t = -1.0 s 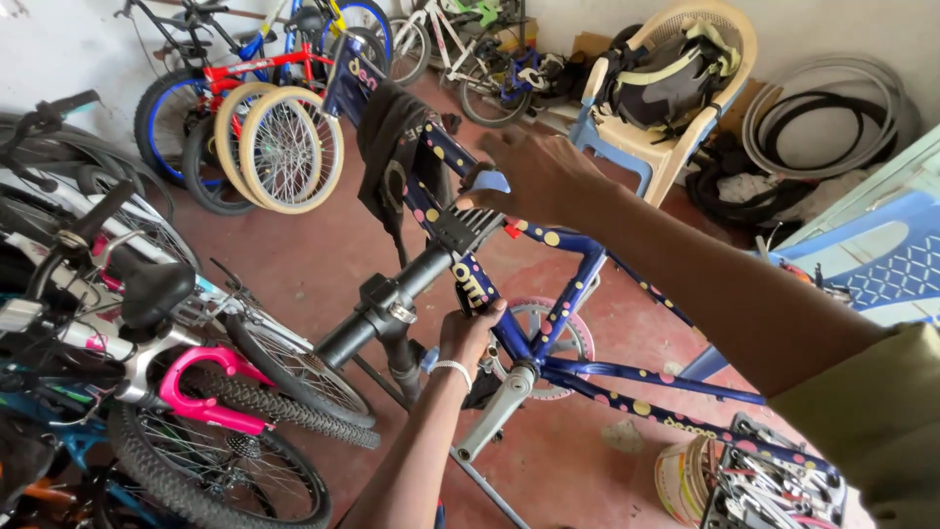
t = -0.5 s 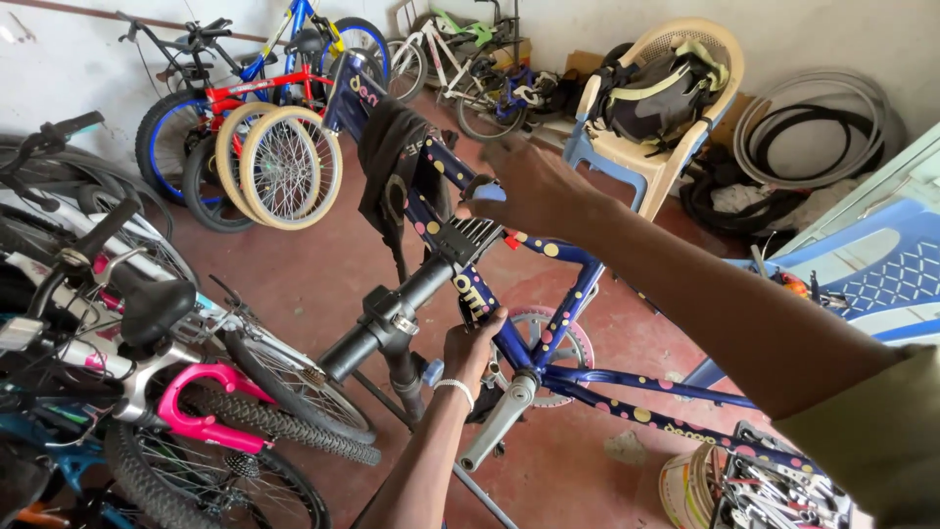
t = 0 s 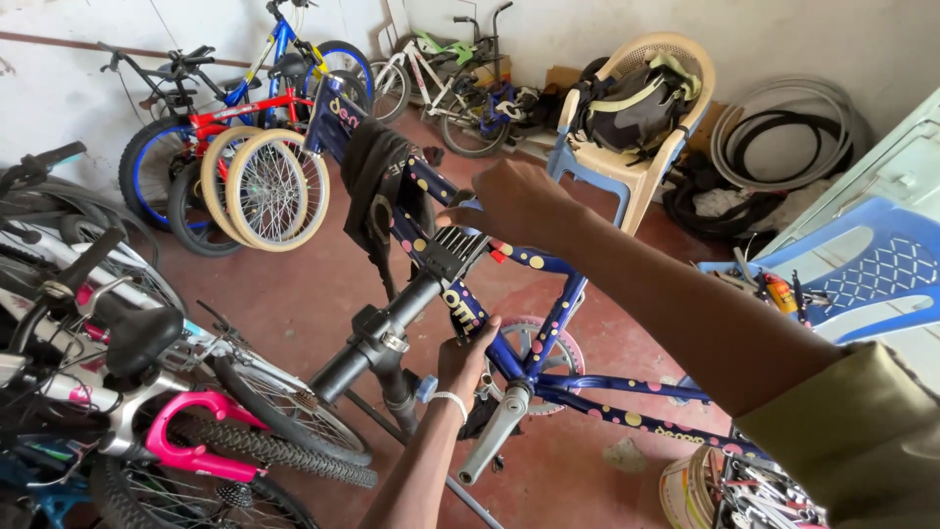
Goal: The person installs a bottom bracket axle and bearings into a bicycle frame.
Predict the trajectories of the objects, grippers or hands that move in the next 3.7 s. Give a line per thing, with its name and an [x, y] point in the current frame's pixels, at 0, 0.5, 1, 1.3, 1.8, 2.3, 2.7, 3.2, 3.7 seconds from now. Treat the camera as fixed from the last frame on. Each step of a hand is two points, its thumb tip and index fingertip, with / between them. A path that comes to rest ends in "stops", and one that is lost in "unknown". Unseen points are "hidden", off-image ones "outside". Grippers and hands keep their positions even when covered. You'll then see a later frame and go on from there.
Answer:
navy polka-dot bicycle frame: [464, 310] [461, 310] [466, 306] [481, 315] [482, 309] [489, 311] [497, 300] [502, 296] [505, 296]
blue repair stand clamp knob: [468, 210] [467, 212] [476, 212] [479, 217] [479, 220] [483, 217] [484, 215] [496, 224] [498, 215]
left hand: [498, 321]/[484, 355] [514, 374]/[523, 403] [405, 189]/[391, 208] [435, 217]/[423, 232] [435, 212]/[423, 232] [442, 212]/[432, 234] [449, 207]/[441, 231] [461, 202]/[453, 228] [460, 202]/[452, 227]
right hand: [451, 214]/[498, 215] [460, 226]/[473, 211] [447, 230]/[470, 197] [458, 226]/[481, 210] [474, 240]/[477, 212] [475, 227]/[492, 219] [467, 226]/[490, 215] [486, 235]/[463, 216] [559, 220]/[556, 186]

